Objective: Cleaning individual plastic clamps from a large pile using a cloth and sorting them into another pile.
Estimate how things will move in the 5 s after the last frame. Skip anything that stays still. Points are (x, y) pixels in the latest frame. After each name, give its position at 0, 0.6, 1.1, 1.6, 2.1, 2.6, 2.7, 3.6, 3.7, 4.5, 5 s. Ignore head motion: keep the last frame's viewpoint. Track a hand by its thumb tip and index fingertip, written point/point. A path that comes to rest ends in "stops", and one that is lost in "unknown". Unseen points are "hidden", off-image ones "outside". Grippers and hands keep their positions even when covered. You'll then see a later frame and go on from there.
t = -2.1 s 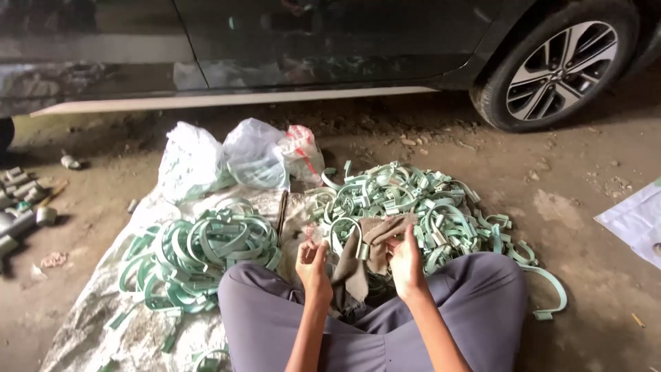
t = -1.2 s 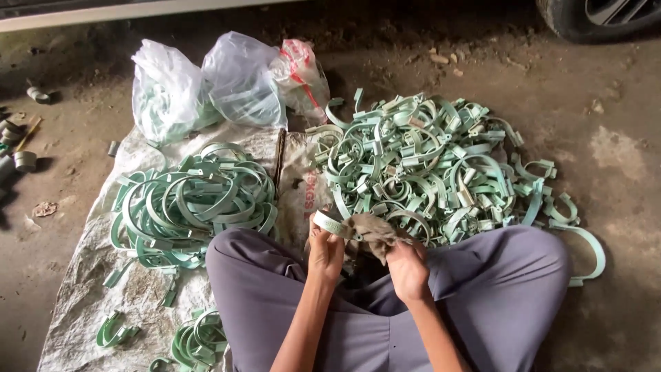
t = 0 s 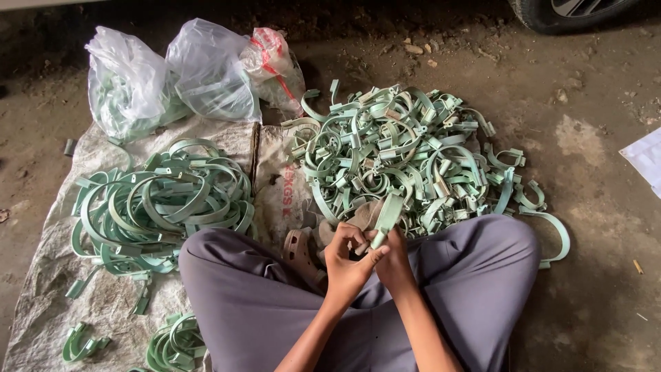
mint green U-shaped plastic clamp: (388, 215) (366, 194) (361, 192) (361, 194) (356, 188) (370, 194) (371, 194) (371, 193) (370, 194) (341, 211) (340, 214)
brown cleaning cloth: (367, 219) (375, 232) (376, 221) (367, 244) (370, 238) (373, 243) (374, 240) (372, 248) (371, 247) (364, 228) (369, 235)
left hand: (388, 247)/(362, 246) (352, 226)/(340, 211) (343, 217)/(342, 215) (340, 221)/(340, 216) (337, 217)/(333, 211) (353, 225)/(349, 217) (355, 226)/(352, 219) (356, 226)/(352, 219) (354, 226)/(350, 219) (317, 215)/(331, 205) (329, 222)/(332, 210)
right hand: (370, 247)/(373, 230) (396, 216)/(390, 221) (383, 218)/(383, 210) (390, 216)/(382, 217) (378, 214)/(380, 214) (393, 215)/(384, 226) (392, 212)/(380, 219) (397, 214)/(383, 218) (393, 209)/(381, 214) (370, 228)/(374, 217) (395, 219)/(390, 205)

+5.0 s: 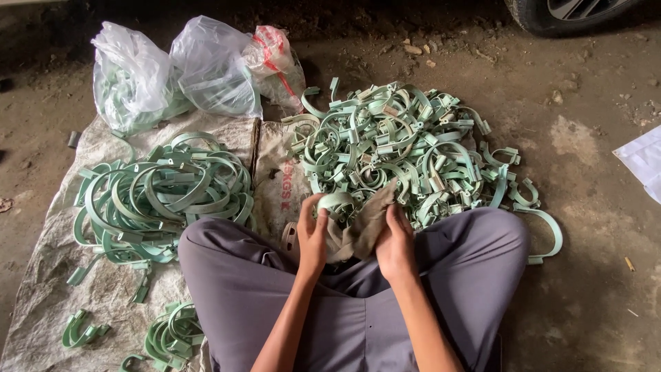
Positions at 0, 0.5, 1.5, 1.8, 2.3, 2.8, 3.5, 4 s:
mint green U-shaped plastic clamp: (336, 200) (348, 213) (344, 218) (351, 217) (349, 220) (345, 204) (326, 204) (336, 210)
brown cleaning cloth: (364, 224) (368, 217) (355, 222) (362, 221) (362, 224) (369, 232) (336, 221) (337, 234)
left hand: (324, 208)/(328, 197) (345, 219)/(345, 204) (347, 219)/(346, 213) (353, 220)/(352, 211) (352, 224)/(353, 216) (323, 206)/(333, 198) (308, 200)/(323, 196) (319, 202)/(335, 203)
right hand: (389, 208)/(385, 195) (388, 195)/(385, 193) (363, 212)/(358, 211) (370, 213)/(365, 216) (366, 217)/(361, 217) (387, 205)/(382, 203) (347, 228)/(337, 218) (350, 222)/(343, 219)

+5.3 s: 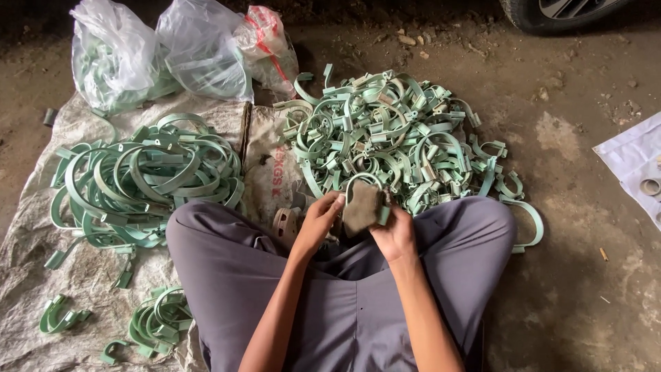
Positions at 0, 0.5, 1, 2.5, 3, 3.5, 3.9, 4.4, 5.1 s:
mint green U-shaped plastic clamp: (365, 180) (355, 181) (349, 191) (344, 192) (340, 187) (332, 185) (327, 194) (330, 172) (334, 174)
brown cleaning cloth: (362, 208) (349, 210) (365, 192) (349, 210) (345, 204) (374, 193) (341, 207) (336, 209) (338, 224)
left hand: (340, 195)/(349, 197) (333, 193)/(336, 195) (326, 193)/(325, 194) (320, 192)/(321, 196) (324, 191)/(329, 197) (318, 188)/(327, 193) (320, 194)/(331, 186) (313, 190)/(326, 193) (311, 187)/(320, 190)
right hand: (386, 198)/(379, 193) (375, 205)/(372, 197) (384, 195)/(380, 211) (372, 202)/(368, 191) (355, 209)/(354, 192) (407, 191)/(406, 183) (347, 210)/(341, 198) (354, 206)/(348, 187) (347, 223)/(349, 208)

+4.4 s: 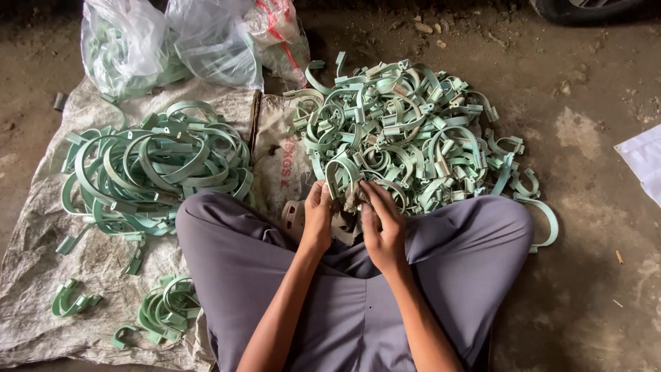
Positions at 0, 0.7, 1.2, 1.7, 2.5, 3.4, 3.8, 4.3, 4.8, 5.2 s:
mint green U-shaped plastic clamp: (343, 166) (347, 168) (349, 163) (371, 157) (394, 179) (371, 199) (370, 199) (366, 197) (359, 203) (366, 199)
brown cleaning cloth: (349, 205) (350, 219) (356, 220) (369, 219) (379, 204) (362, 210) (364, 216) (372, 212) stops
left hand: (324, 183)/(338, 187) (323, 181)/(332, 184) (328, 184)/(336, 186) (349, 189)/(355, 191) (370, 204)/(378, 198) (380, 213)/(370, 199) (373, 206)/(370, 208) (358, 200)/(368, 214) (356, 201)/(358, 185) (362, 197)/(366, 181)
right hand: (368, 203)/(363, 182) (359, 218)/(362, 203) (370, 202)/(370, 183) (385, 196)/(384, 183) (390, 191)/(383, 181) (380, 203)/(371, 183) (383, 202)/(369, 183) (381, 198)/(382, 179) (365, 204)/(359, 196) (376, 199)/(373, 192)

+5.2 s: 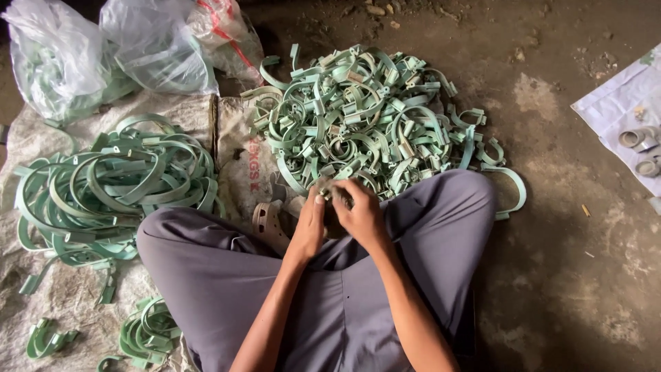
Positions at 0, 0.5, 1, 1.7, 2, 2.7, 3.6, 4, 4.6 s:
mint green U-shaped plastic clamp: (325, 194) (326, 194) (326, 195) (316, 195) (326, 193) (329, 195) (318, 160) (320, 189) (328, 191)
brown cleaning cloth: (335, 209) (335, 205) (336, 202) (325, 195) (326, 183) (323, 186) (343, 199) (325, 194) (332, 194)
left hand: (320, 194)/(325, 177) (324, 191)/(327, 178) (327, 195)/(325, 184) (318, 191)/(330, 187) (321, 193)/(328, 198) (332, 201)/(326, 203) (313, 187)/(313, 190) (320, 187)/(329, 185) (329, 195)/(330, 199)
right hand: (335, 193)/(331, 187) (333, 191)/(329, 185) (338, 191)/(331, 186) (330, 185)/(323, 183) (342, 190)/(331, 174) (334, 198)/(325, 174) (359, 176)/(358, 167) (339, 186)/(331, 173) (343, 184)/(332, 166)

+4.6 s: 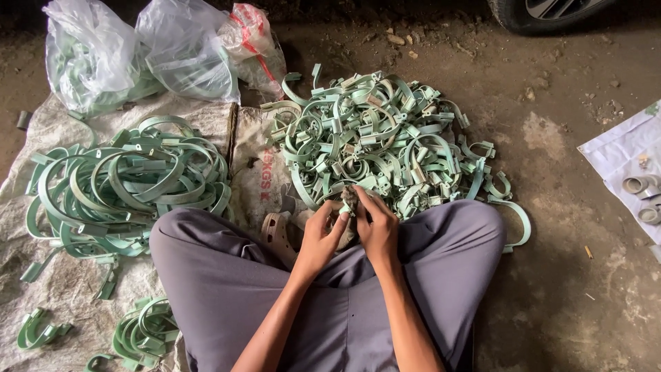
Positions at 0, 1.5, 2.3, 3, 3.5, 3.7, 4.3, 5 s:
mint green U-shaped plastic clamp: (346, 208) (336, 187) (315, 211) (295, 235) (296, 236) (305, 233) (303, 236) (292, 238)
brown cleaning cloth: (349, 212) (338, 230) (324, 237) (315, 228) (310, 230) (319, 232) (318, 228) (311, 231)
left hand: (347, 212)/(347, 216) (328, 201)/(328, 186) (314, 201)/(302, 184) (293, 195)/(300, 195) (297, 200)/(302, 202) (302, 202)/(302, 199) (303, 203)/(307, 203) (293, 200)/(304, 202)
right hand: (360, 203)/(352, 185) (350, 214)/(343, 202) (337, 228)/(320, 219) (338, 231)/(316, 217) (333, 229)/(310, 226) (334, 230)/(313, 225) (339, 230)/(319, 207) (329, 234)/(310, 228)

